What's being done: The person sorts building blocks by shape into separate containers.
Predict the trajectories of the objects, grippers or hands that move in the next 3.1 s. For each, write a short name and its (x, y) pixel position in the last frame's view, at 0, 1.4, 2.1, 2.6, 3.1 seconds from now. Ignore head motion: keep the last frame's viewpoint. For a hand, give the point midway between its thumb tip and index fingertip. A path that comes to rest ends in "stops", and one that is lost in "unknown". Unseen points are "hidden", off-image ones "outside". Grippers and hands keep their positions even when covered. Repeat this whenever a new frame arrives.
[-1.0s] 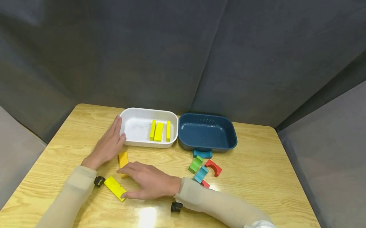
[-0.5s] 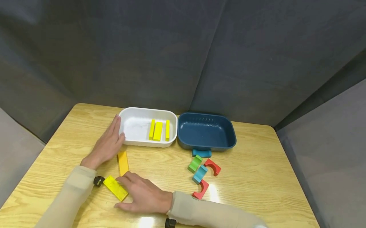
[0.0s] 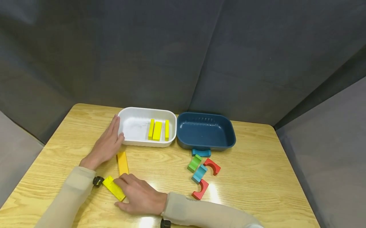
long yellow rectangular block: (114, 188) (120, 187) (132, 177) (144, 159) (149, 144)
right hand: (123, 189) (133, 186) (145, 177) (153, 159) (158, 144)

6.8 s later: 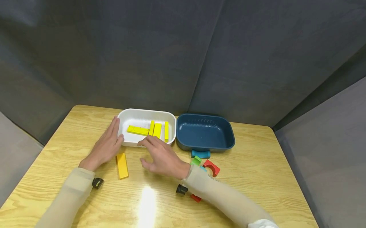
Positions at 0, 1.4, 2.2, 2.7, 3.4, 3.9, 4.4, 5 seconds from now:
orange rectangular block: (122, 165) (122, 165) (123, 168) (128, 170) (130, 171) (132, 173) (137, 171) (140, 169)
right hand: (146, 151) (133, 164) (132, 166) (136, 167) (138, 169) (140, 171) (143, 170) (148, 168)

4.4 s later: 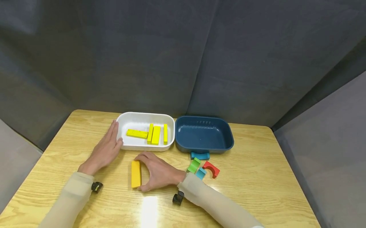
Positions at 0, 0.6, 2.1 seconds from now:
orange rectangular block: (136, 174) (140, 172) (143, 143)
right hand: (143, 172) (147, 170) (151, 143)

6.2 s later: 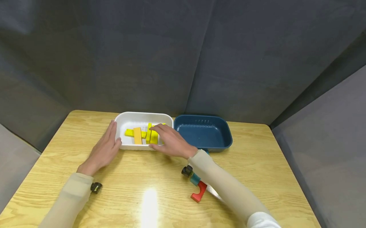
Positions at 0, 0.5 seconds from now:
right hand: (156, 137) (167, 140)

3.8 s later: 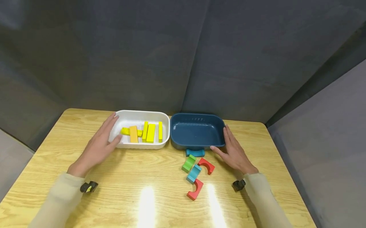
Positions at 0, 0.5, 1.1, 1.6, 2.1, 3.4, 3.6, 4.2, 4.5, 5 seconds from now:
darker blue arch block: (196, 153) (196, 153) (196, 153) (196, 153) (186, 158) (179, 167) (179, 168) (178, 171) (177, 173) (180, 166)
left hand: (128, 125) (161, 145) (190, 161) (191, 160) (184, 167) (188, 166) (187, 166) (187, 169) (186, 171) (188, 165)

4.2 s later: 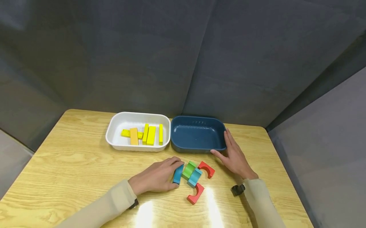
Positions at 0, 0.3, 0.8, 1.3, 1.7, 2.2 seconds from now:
darker blue arch block: (178, 174) (178, 176) (180, 169) (185, 150) (190, 136) (190, 135)
left hand: (187, 172) (186, 174) (188, 168) (194, 149) (199, 136) (198, 134)

